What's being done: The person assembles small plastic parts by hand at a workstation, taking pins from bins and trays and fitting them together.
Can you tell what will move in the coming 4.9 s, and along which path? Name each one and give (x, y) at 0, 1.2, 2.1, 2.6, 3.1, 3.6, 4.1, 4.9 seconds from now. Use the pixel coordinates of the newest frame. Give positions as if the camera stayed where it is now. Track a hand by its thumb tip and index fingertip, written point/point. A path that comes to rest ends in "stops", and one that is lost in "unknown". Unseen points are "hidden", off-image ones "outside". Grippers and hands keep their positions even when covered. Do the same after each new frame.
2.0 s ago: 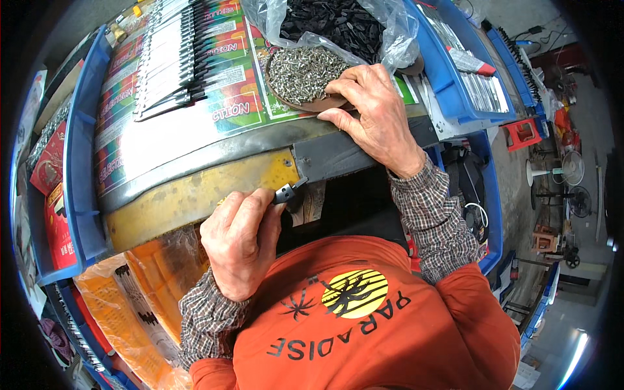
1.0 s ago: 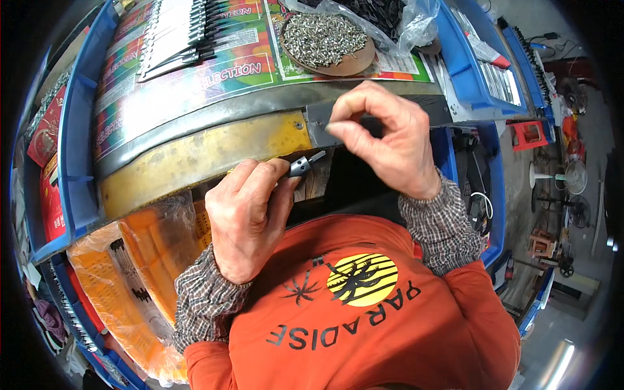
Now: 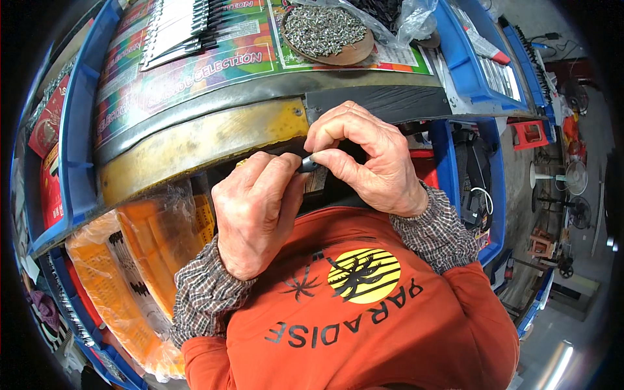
metal compass with black plastic head: (306, 165) (311, 161) (292, 147) (292, 149) (290, 150) (294, 156) (300, 162) (286, 138)
small silver pin: hidden hidden hidden hidden hidden (326, 103) (306, 158) hidden
left hand: (297, 179)/(295, 163) (297, 173)/(302, 158) (276, 163)/(277, 149) (280, 165)/(279, 149) (277, 164)/(278, 155) (283, 171)/(279, 158) (292, 175)/(288, 162) (274, 156)/(270, 141)
right hand: (316, 154)/(323, 146) (319, 156)/(316, 153) (335, 76)/(345, 49) (336, 74)/(341, 53) (340, 72)/(342, 59) (335, 104)/(337, 97) (312, 161)/(315, 149) (324, 136)/(324, 118)

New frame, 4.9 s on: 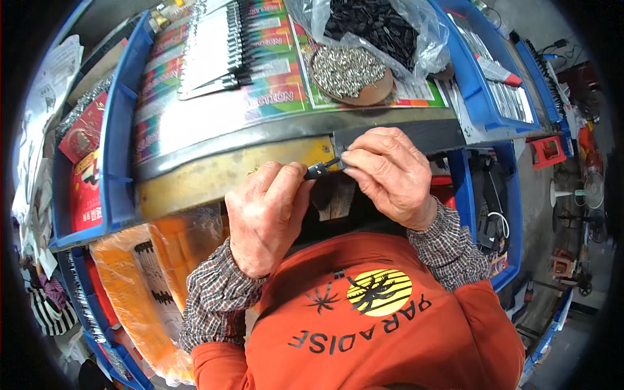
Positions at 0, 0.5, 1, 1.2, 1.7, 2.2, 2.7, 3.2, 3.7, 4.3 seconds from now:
metal compass with black plastic head: (316, 172) (219, 60) (222, 11) (226, 8) (227, 7) (225, 7) hidden hidden hidden hidden
left hand: (305, 187)/(302, 174) (216, 64)/(209, 57) (209, 20)/(212, 12) (213, 14)/(215, 7) (219, 11)/(224, 3) (218, 11)/(224, 3) (222, 49)/(224, 47) (94, 161)/(93, 161) (110, 165)/(105, 163) (103, 147)/(102, 141)
right hand: (350, 170)/(350, 155) (350, 142)/(354, 131) (349, 157)/(351, 141) (348, 158)/(348, 141) (349, 160)/(350, 140) (350, 159)/(349, 140) (357, 144)/(356, 131) (355, 135)/(356, 129) (360, 134)/(360, 128) (371, 127)/(368, 122)

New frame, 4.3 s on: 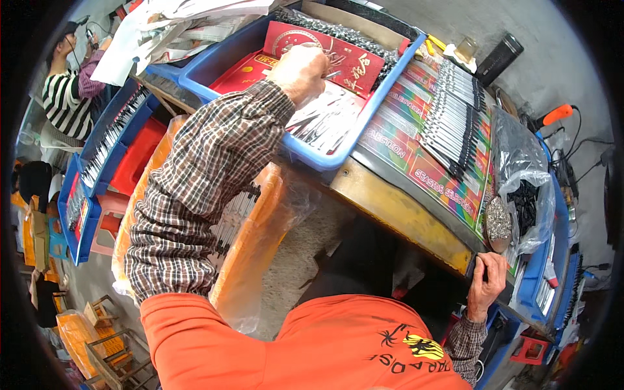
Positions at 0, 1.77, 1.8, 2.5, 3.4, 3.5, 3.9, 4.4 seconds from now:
silver metal compass leg: (331, 75) (436, 177) (436, 178) (436, 206) (465, 257) (462, 265) (462, 274) (464, 275)
silver metal compass leg: hidden hidden hidden (535, 264) (531, 290) (518, 290) (471, 287) (464, 278)
left hand: (316, 79)/(318, 75) (427, 183)/(435, 177) (426, 186)/(435, 180) (427, 211)/(436, 207) (458, 264)/(464, 257) (459, 272)/(463, 264) (462, 278)/(462, 272) (463, 279)/(464, 275)
right hand: (480, 260)/(482, 256) (537, 291)/(538, 289) (539, 288)/(540, 286) (533, 268)/(536, 262) (529, 287)/(530, 287) (513, 289)/(515, 289) (463, 289)/(468, 281) (453, 285)/(468, 260)

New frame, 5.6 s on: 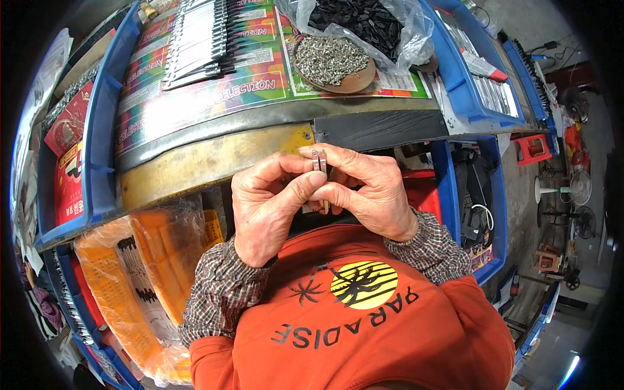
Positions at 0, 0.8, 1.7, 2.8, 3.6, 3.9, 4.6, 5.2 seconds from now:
silver metal compass leg: (316, 168) (321, 198) (315, 149) (304, 153) (320, 177) (322, 178) (324, 190) hidden
silver metal compass leg: (324, 168) (326, 200) (318, 153) (307, 157) (323, 180) (324, 181) (326, 192) hidden
black plastic compass head: hidden hidden hidden (390, 51) (347, 158) (343, 161) (334, 178) (337, 198)
left hand: (315, 177)/(319, 169) (323, 200)/(324, 196) (311, 157)/(311, 143) (299, 162)/(300, 151) (317, 187)/(317, 175) (313, 188)/(318, 175) (315, 194)/(321, 181) (318, 211)/(325, 199)
right hand: (314, 190)/(304, 144) (334, 187)/(328, 180) (353, 117)/(349, 109) (402, 46)/(395, 43) (359, 141)/(358, 137) (354, 141)/(355, 140) (339, 159)/(340, 163) (339, 205)/(333, 187)

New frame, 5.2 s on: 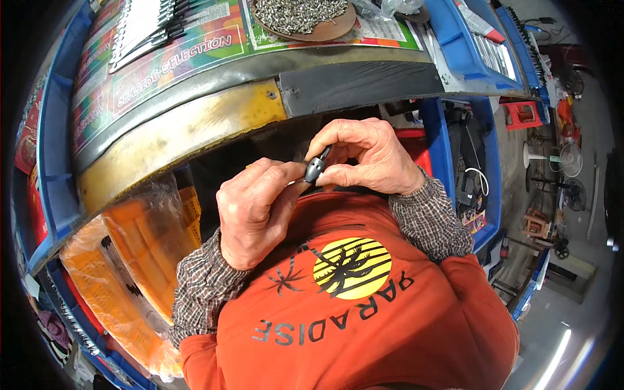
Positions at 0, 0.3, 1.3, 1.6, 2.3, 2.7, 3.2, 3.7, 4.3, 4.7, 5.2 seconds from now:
black plastic compass head: (315, 169) (311, 175) (309, 179) (310, 177) (294, 144) (269, 138) (269, 139) (284, 144) (293, 159) stops
small silver pin: hidden hidden hidden hidden hidden hidden hidden (291, 115) (298, 138) (302, 152) hidden
left hand: (295, 185)/(300, 171) (294, 189)/(299, 176) (295, 192)/(294, 178) (296, 189)/(295, 178) (275, 162)/(275, 142) (252, 156)/(249, 139) (253, 157)/(250, 140) (268, 162)/(266, 143) (286, 171)/(284, 158) (286, 176)/(282, 159) (283, 170)/(286, 155)
right hand: (318, 177)/(309, 156) (316, 178)/(311, 168) (314, 184)/(309, 171) (315, 183)/(309, 168) (338, 81)/(338, 67) (321, 51)/(321, 28) (324, 51)/(325, 39) (303, 114)/(307, 99) (300, 155)/(305, 140) (309, 151)/(316, 141) (313, 159)/(302, 145)

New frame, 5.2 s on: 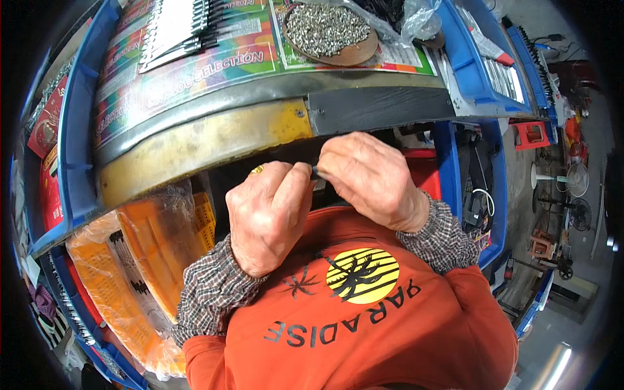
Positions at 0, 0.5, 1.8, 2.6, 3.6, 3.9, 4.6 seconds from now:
black plastic compass head: (314, 173) (315, 166) (294, 142) hidden (312, 169) (309, 168) (315, 164)
left hand: (303, 184)/(307, 170) (304, 178)/(309, 162) (277, 160)/(277, 140) (295, 174)/(300, 157) (302, 181)/(301, 168) (300, 181)/(302, 167) (302, 178)/(302, 162)
right hand: (331, 175)/(324, 161) (327, 169)/(326, 157) (335, 76)/(341, 60) (321, 152)/(319, 143) (326, 170)/(329, 160) (326, 182)/(322, 164) (326, 173)/(326, 153)

